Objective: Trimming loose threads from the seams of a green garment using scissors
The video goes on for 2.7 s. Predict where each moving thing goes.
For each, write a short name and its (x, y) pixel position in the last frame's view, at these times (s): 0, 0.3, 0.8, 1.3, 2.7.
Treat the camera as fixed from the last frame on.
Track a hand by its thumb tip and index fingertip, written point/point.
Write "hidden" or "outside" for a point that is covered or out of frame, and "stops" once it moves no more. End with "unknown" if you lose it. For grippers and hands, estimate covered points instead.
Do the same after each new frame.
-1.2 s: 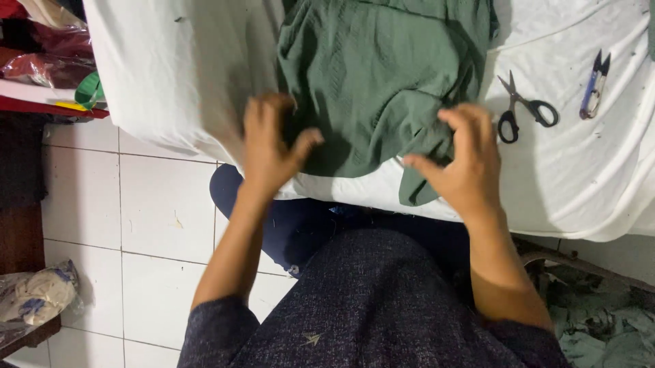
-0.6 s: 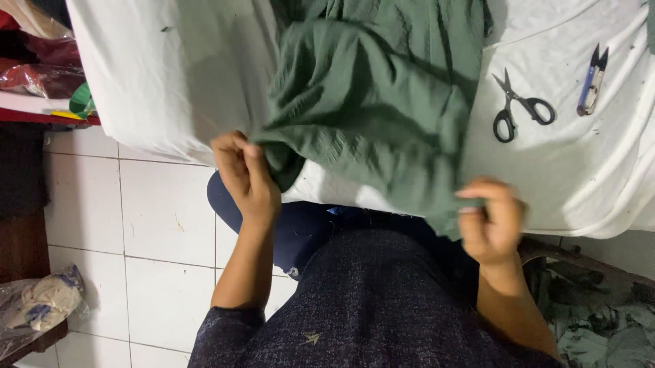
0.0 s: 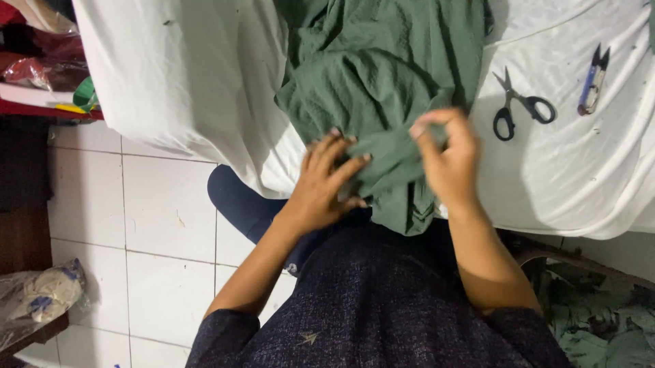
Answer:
green garment: (384, 102) (385, 89) (371, 129) (375, 62) (371, 147)
left hand: (364, 195)/(366, 156) (309, 131)/(312, 116) (217, 89)/(224, 100) (321, 117)/(305, 89) (187, 198)/(227, 205)
right hand: (409, 130)/(415, 126) (368, 222)/(391, 176) (483, 160)/(486, 156) (433, 111)/(450, 98) (608, 210)/(556, 195)

